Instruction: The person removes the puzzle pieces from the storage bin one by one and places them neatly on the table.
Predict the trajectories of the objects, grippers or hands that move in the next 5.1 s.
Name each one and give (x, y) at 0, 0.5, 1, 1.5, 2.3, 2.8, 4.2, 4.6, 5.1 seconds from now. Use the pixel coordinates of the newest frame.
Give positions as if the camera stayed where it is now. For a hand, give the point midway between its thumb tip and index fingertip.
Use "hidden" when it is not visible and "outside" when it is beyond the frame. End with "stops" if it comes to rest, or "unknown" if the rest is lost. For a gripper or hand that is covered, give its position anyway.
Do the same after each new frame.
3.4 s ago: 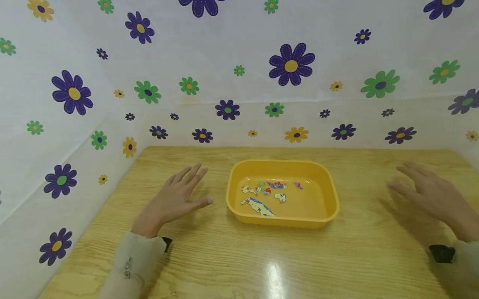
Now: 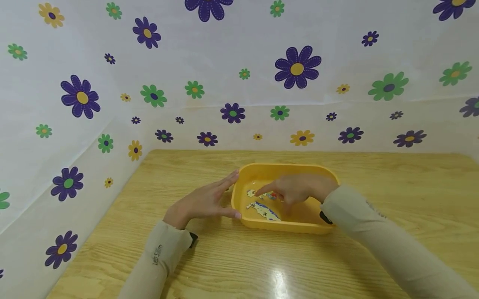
large cream and blue puzzle piece: (265, 211) (265, 211) (266, 213) (266, 212) (266, 205) (279, 212) (284, 190) (288, 180) (303, 170)
right hand: (270, 204) (268, 208) (266, 211) (267, 211) (269, 207) (268, 198) (284, 174) (289, 163) (305, 154)

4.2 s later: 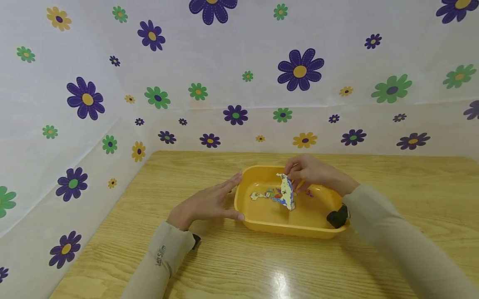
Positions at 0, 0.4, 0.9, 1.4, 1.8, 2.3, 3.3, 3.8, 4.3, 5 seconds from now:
large cream and blue puzzle piece: (287, 192) (291, 182) (306, 172) (322, 168) (339, 171) (352, 170) (366, 173) (364, 176) stops
right hand: (286, 175) (292, 165) (307, 156) (325, 153) (340, 156) (351, 156) (366, 162) unknown

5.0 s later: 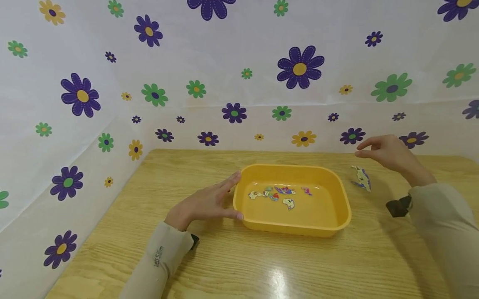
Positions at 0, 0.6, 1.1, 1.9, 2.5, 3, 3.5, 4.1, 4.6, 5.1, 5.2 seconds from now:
small cream puzzle piece: (289, 203) (289, 203) (289, 203) (289, 203) (289, 203) (289, 203) (287, 203) (287, 202) (287, 182) (294, 173) (294, 170)
right hand: (355, 152) (337, 155) (318, 163) (292, 173) (284, 185) (286, 200) (288, 203) (288, 202) (288, 185) (293, 175) (294, 173)

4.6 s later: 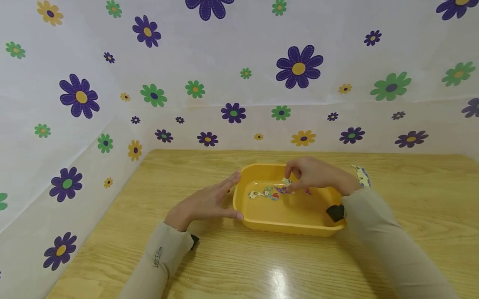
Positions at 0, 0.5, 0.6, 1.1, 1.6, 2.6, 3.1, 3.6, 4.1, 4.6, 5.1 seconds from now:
small cream puzzle piece: (287, 182) (294, 172) (294, 170) (310, 162) (329, 163) (371, 173) (374, 175) (367, 174) (375, 172) (367, 167) (372, 175)
right hand: (287, 185) (292, 175) (293, 173) (308, 166) (327, 165) (368, 174) (374, 178) (365, 178) (376, 174) (367, 168) (372, 166)

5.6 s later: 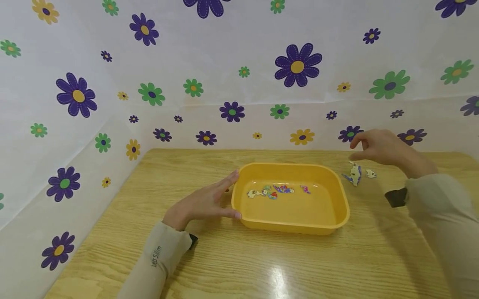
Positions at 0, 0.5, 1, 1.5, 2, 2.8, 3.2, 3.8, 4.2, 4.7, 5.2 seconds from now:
tiny pink and purple puzzle piece: (305, 189) (305, 189) (305, 189) (305, 189) (305, 189) (305, 189) (305, 190) (305, 191) (305, 192) (306, 182) (316, 172)
right hand: (347, 154) (321, 163) (307, 174) (301, 183) (303, 188) (306, 189) (305, 190) (304, 191) (304, 194) (305, 184) (315, 176)

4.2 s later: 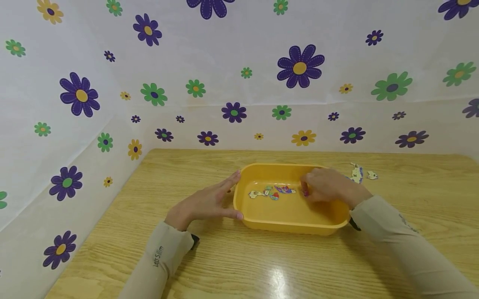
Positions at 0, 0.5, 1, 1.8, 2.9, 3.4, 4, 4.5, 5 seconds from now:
tiny pink and purple puzzle piece: (306, 193) (307, 183) (318, 173) (337, 168) (375, 174) (380, 175) (386, 177) stops
right hand: (305, 195) (307, 185) (317, 176) (336, 171) (372, 177) unknown

